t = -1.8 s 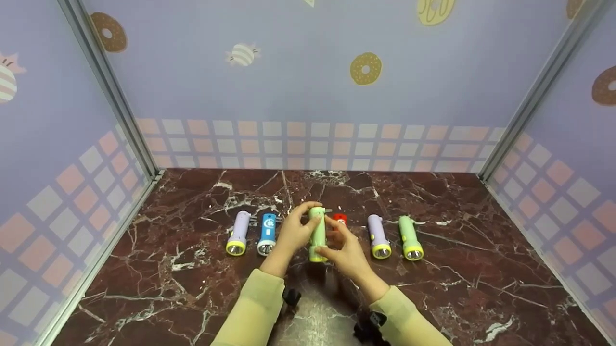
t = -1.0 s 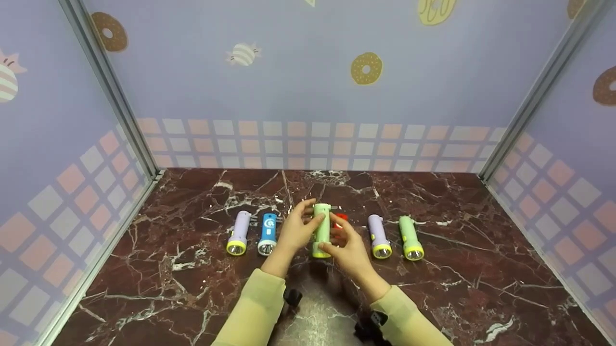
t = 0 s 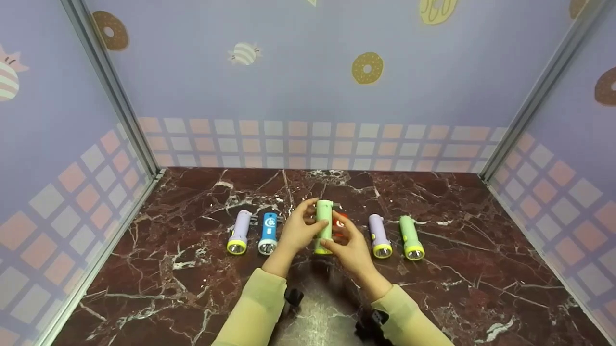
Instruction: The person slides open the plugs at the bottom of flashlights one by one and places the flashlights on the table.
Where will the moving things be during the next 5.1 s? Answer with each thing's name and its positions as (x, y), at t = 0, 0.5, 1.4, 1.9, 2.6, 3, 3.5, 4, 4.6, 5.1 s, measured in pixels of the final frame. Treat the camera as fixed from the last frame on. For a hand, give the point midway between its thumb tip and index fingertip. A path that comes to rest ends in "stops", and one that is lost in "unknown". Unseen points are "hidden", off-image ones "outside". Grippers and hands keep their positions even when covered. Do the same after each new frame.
light green flashlight with yellow rim: (323, 227) (319, 223) (314, 224) (307, 226) (301, 227) (299, 229) (296, 230) stops
left hand: (320, 206) (313, 202) (309, 203) (303, 205) (296, 206) (295, 213) (291, 217) stops
right hand: (324, 222) (323, 222) (318, 228) (311, 229) (304, 226) (301, 229) stops

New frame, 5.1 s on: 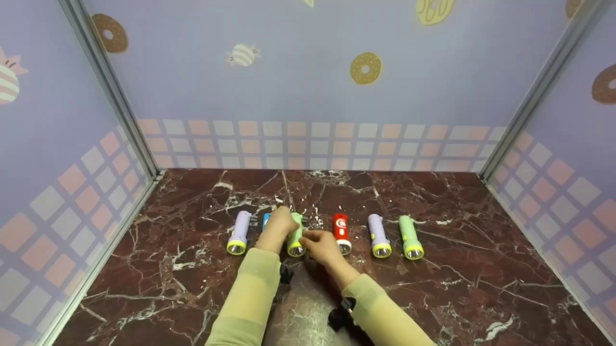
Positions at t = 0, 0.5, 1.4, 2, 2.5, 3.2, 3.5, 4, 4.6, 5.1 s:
left hand: (290, 218) (290, 218) (289, 207) (303, 199) (316, 204) (330, 218) (332, 219) (335, 223) (333, 224) (329, 220)
right hand: (298, 233) (298, 232) (304, 223) (322, 213) (336, 211) (345, 219) (343, 222) (343, 225) (340, 225) (336, 222)

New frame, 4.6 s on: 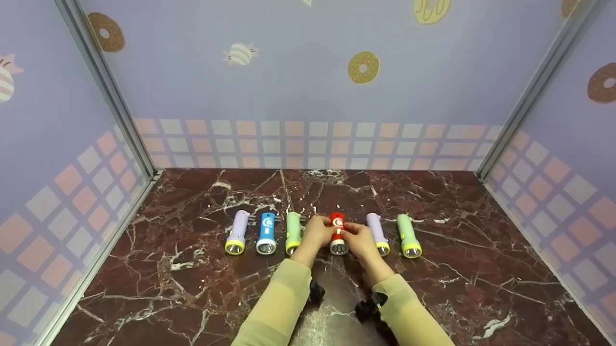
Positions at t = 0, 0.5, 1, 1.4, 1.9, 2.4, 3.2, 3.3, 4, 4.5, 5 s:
red flashlight with white rim: (338, 233) (334, 229) (330, 226) (329, 221) (330, 219) (331, 219) (332, 220) (332, 220) (330, 221) (325, 224) (320, 227)
left hand: (331, 223) (328, 219) (324, 214) (322, 210) (323, 208) (324, 208) (324, 209) (324, 210) (321, 205) (315, 199) (316, 199)
right hand: (339, 224) (335, 221) (332, 218) (331, 215) (332, 212) (332, 210) (331, 211) (332, 211) (331, 212) (325, 215) (320, 218)

